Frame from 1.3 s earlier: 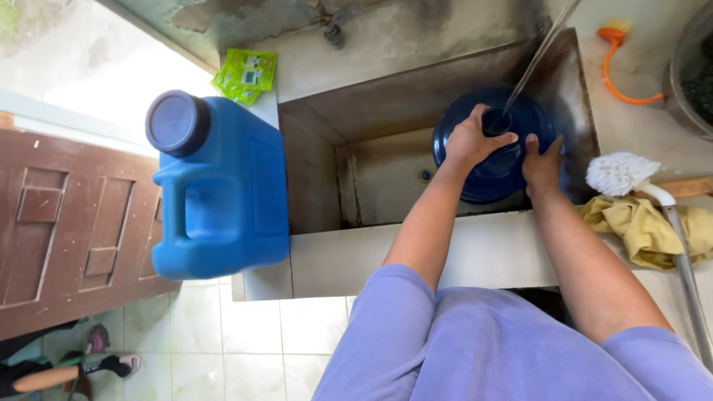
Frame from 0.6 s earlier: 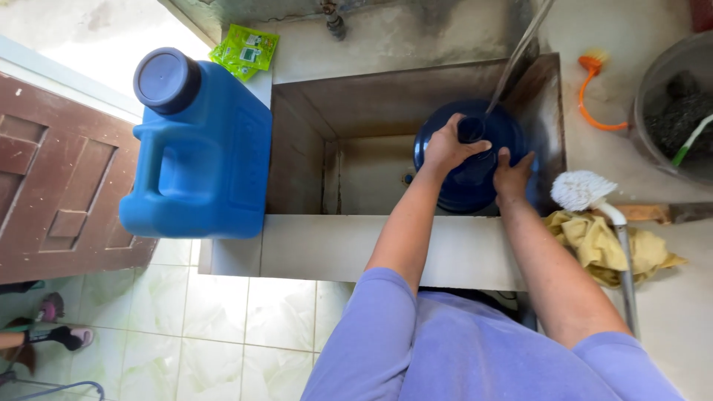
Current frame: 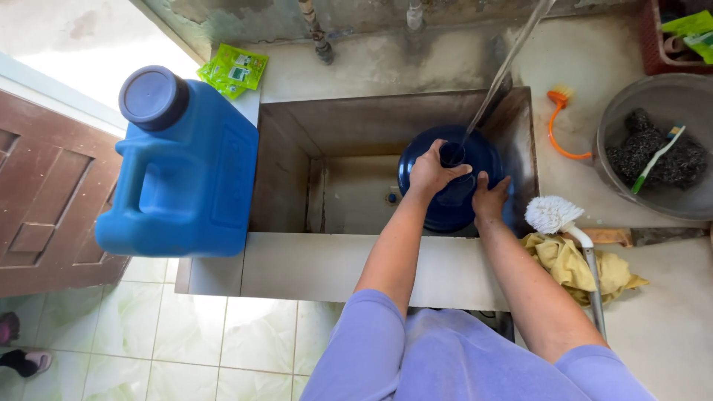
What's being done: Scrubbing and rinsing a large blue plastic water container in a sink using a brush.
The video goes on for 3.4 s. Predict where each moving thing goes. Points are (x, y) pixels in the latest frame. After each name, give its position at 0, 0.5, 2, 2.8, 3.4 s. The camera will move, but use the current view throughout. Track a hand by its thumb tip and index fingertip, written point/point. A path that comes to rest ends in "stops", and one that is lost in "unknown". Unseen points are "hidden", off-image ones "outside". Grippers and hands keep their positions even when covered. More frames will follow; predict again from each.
large dark blue translucent water jug: (450, 179) (446, 180) (388, 162) (395, 116) (361, 100)
left hand: (471, 170)/(444, 141) (471, 169)/(444, 148) (214, 156)/(241, 147) (279, 182)/(304, 174) (321, 191)/(328, 173)
right hand: (482, 172)/(510, 176) (481, 178)/(508, 182) (507, 138)/(513, 130) (433, 129)/(481, 75) (337, 140)/(350, 61)

